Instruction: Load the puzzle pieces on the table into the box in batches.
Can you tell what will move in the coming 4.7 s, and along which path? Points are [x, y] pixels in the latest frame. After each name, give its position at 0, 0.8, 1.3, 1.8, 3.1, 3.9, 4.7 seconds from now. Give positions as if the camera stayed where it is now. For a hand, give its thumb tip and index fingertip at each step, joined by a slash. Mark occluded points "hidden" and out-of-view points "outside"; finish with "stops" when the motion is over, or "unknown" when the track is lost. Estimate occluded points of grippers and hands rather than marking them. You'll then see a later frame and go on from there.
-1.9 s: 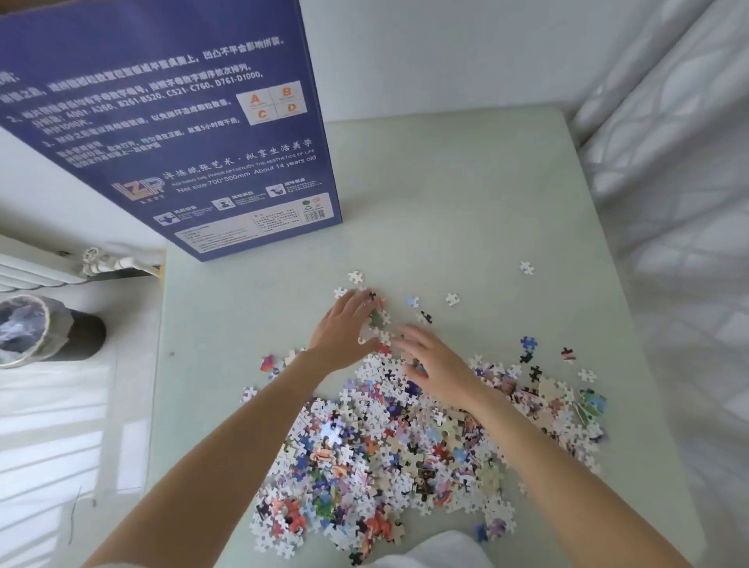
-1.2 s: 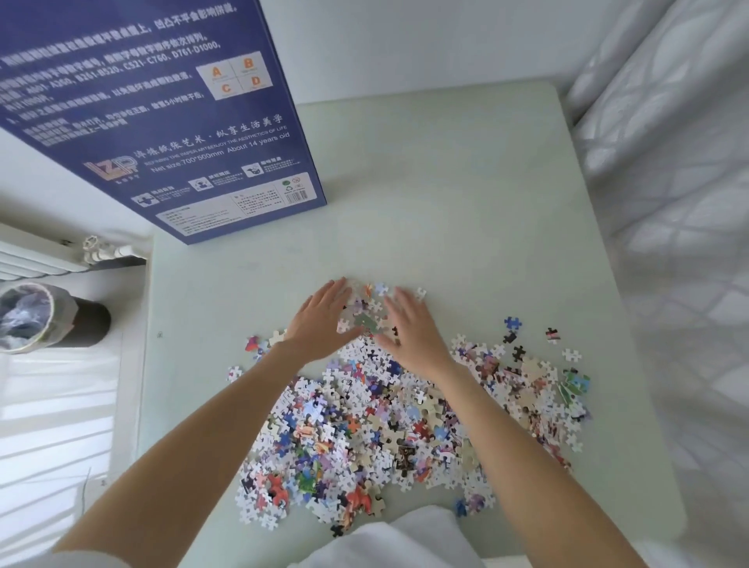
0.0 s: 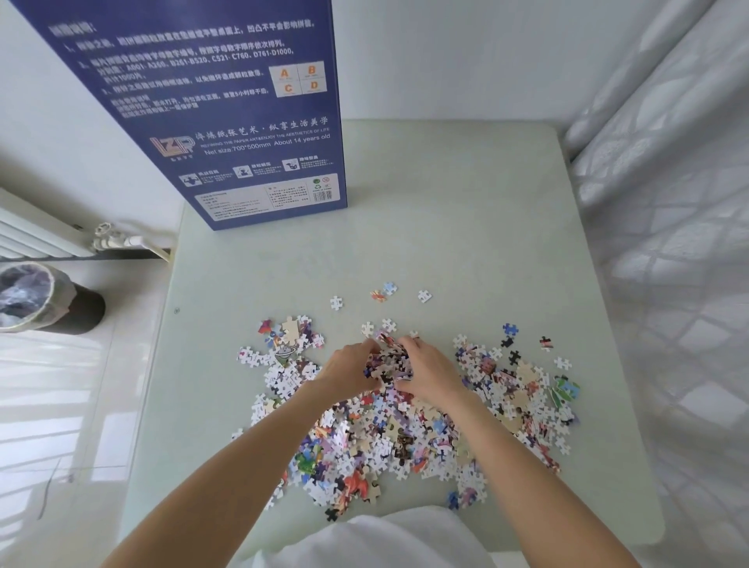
pile of puzzle pieces: [396, 422] [377, 417] [377, 417] [377, 417] [377, 417] [377, 417] [377, 426]
handful of puzzle pieces: hidden [345, 347] [326, 334] [225, 174] hidden hidden hidden
handful of puzzle pieces: hidden [409, 347] [401, 335] [353, 206] outside hidden hidden
left hand: [382, 380]/[378, 349] [350, 352]/[350, 331] [325, 342]/[326, 324] [225, 189]/[230, 169] outside [152, 137]/[168, 130] [323, 417]/[307, 346]
right hand: [391, 378]/[396, 337] [398, 352]/[409, 328] [390, 335]/[399, 319] [337, 207]/[351, 193] outside [264, 151]/[253, 152] [315, 407]/[338, 339]

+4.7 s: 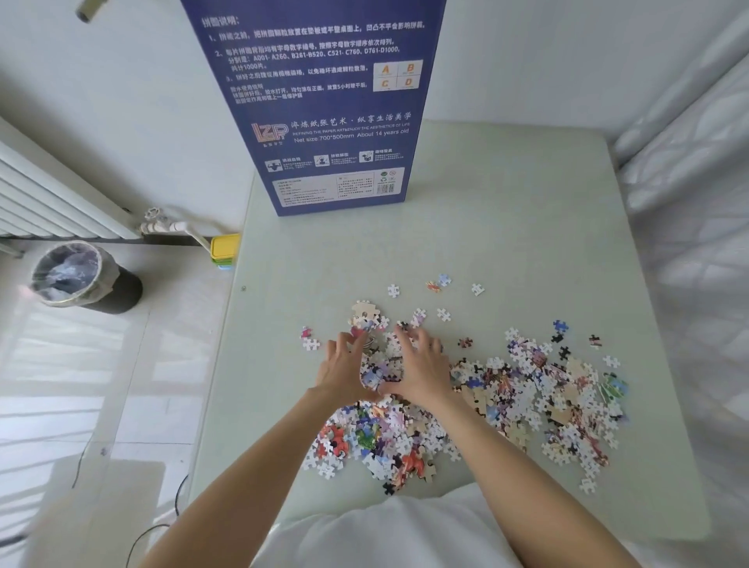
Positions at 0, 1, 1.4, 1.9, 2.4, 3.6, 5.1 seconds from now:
handful of puzzle pieces: hidden hidden [357, 369] [364, 369] [350, 356] outside hidden
handful of puzzle pieces: hidden [400, 347] [405, 354] [407, 352] [415, 337] outside hidden
left hand: [382, 396]/[367, 329] [366, 376]/[359, 343] [359, 386]/[350, 351] [374, 381]/[362, 350] [361, 361]/[357, 359] outside [312, 308]/[304, 278]
right hand: [375, 386]/[397, 324] [396, 360]/[404, 331] [402, 365]/[404, 336] [399, 362]/[406, 334] [410, 347]/[412, 319] outside [435, 275]/[429, 260]

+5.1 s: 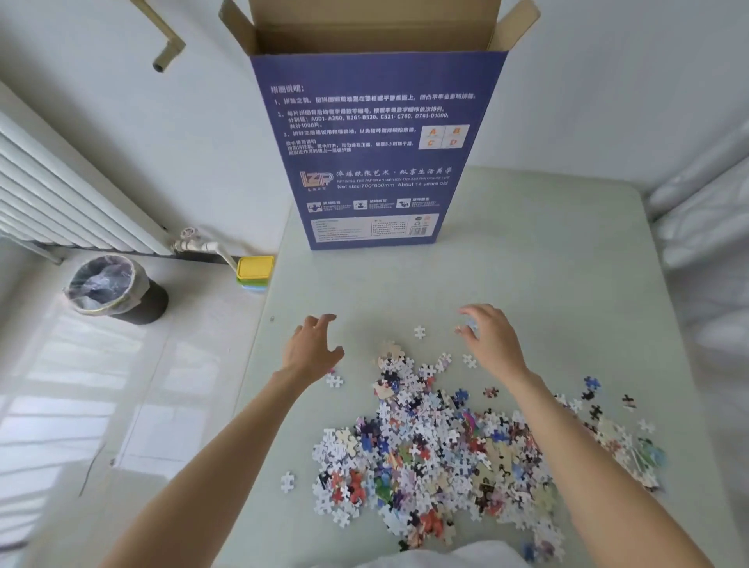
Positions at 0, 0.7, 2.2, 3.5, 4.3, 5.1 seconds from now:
pile of puzzle pieces: [445, 457] [470, 468] [479, 473] [454, 469] stops
handful of puzzle pieces: hidden hidden hidden [386, 400] outside [347, 34]
handful of puzzle pieces: hidden hidden hidden [450, 405] outside [424, 16]
left hand: [340, 346]/[333, 315] [400, 415]/[402, 365] [411, 455]/[394, 393] [390, 407]/[389, 385] [376, 16]/outside [348, 45]/[342, 11]
right hand: [465, 323]/[459, 306] [414, 408]/[412, 374] [402, 445]/[410, 393] [439, 411]/[438, 400] outside [410, 49]/[414, 26]

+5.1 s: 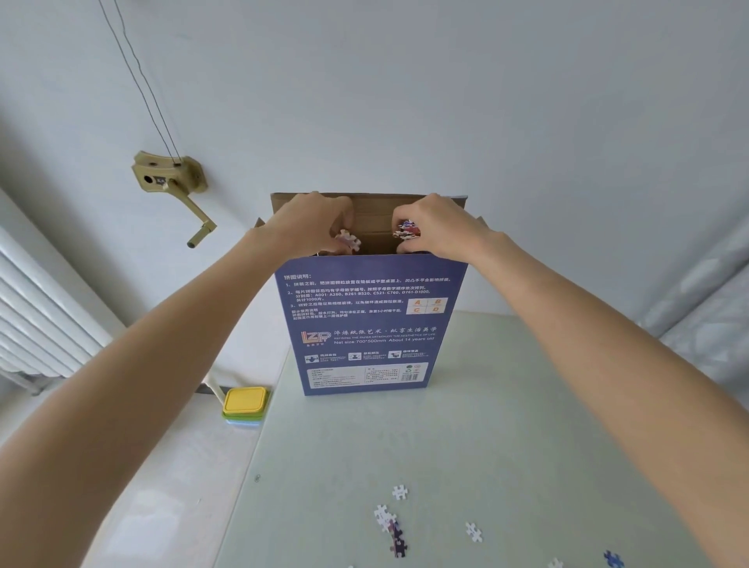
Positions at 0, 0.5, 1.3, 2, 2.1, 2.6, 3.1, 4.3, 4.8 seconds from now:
left hand: [348, 248]/[344, 225] [348, 248]/[346, 231] [358, 328]/[361, 330] outside/[263, 537] outside/[254, 520] outside/[305, 523] outside outside outside
right hand: [396, 250]/[398, 235] [380, 241]/[387, 239] [410, 350]/[406, 348] [404, 542]/[411, 488] [390, 537]/[401, 485] outside/[408, 565] outside outside outside

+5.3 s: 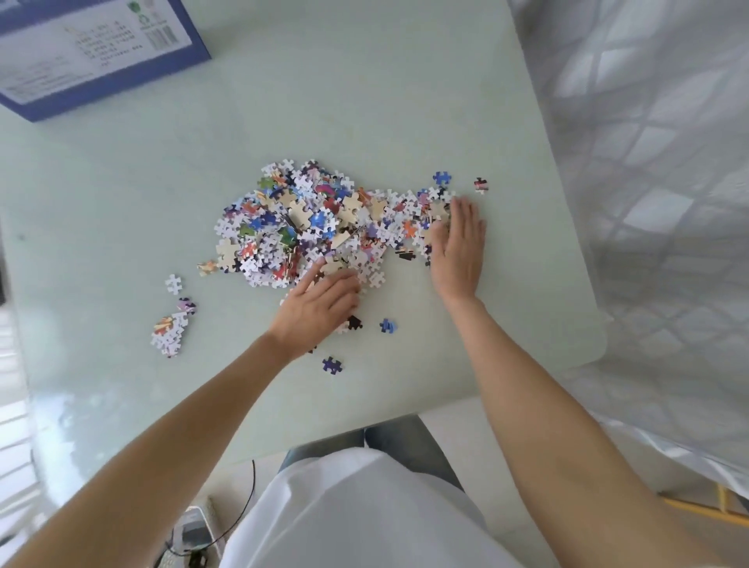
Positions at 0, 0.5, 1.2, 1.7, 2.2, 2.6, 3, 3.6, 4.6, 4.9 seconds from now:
pile of puzzle pieces: [322, 232] [310, 245] [303, 245] [302, 242] [306, 240] [298, 227] stops
handful of puzzle pieces: hidden hidden hidden hidden [283, 260] [258, 273] [219, 280] hidden outside hidden
handful of puzzle pieces: hidden hidden hidden hidden [325, 247] [326, 243] [310, 232] outside hidden outside
left hand: [346, 302]/[352, 290] [239, 335]/[216, 307] [288, 300]/[245, 262] [298, 307]/[274, 253] [292, 262]/[275, 245] [269, 278]/[260, 259] [234, 284]/[229, 259] unknown
right hand: [442, 220]/[455, 203] [378, 293]/[387, 257] [337, 306]/[354, 255] [304, 294]/[315, 238] [297, 267]/[333, 223] [321, 254]/[330, 219] [301, 242]/[309, 207] outside unknown

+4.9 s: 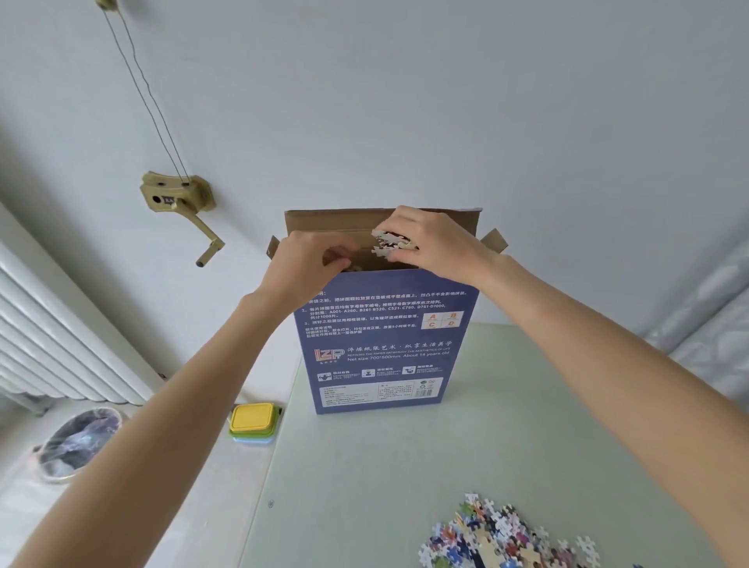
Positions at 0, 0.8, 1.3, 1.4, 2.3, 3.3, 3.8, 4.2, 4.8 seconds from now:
pile of puzzle pieces: [497, 541] [497, 541] [497, 541] [497, 541] outside outside stops
handful of puzzle pieces: hidden hidden hidden hidden [466, 546] [440, 532] [449, 520] [434, 431] [372, 256]
handful of puzzle pieces: hidden hidden hidden hidden [509, 542] [509, 553] [522, 536] [533, 481] [471, 227]
left hand: [343, 260]/[355, 250] [338, 273]/[339, 272] [417, 434]/[420, 421] [449, 495]/[444, 466] outside/[466, 532] [448, 539]/[447, 519] [454, 526]/[452, 508] [444, 431]/[448, 411] [369, 260]/[380, 247]
right hand: [387, 256]/[374, 233] [387, 251]/[379, 252] [501, 457]/[491, 440] [514, 513]/[509, 477] [506, 562]/[504, 519] [505, 566]/[498, 533] [512, 543]/[510, 516] [522, 480]/[527, 456] [467, 231]/[475, 207]

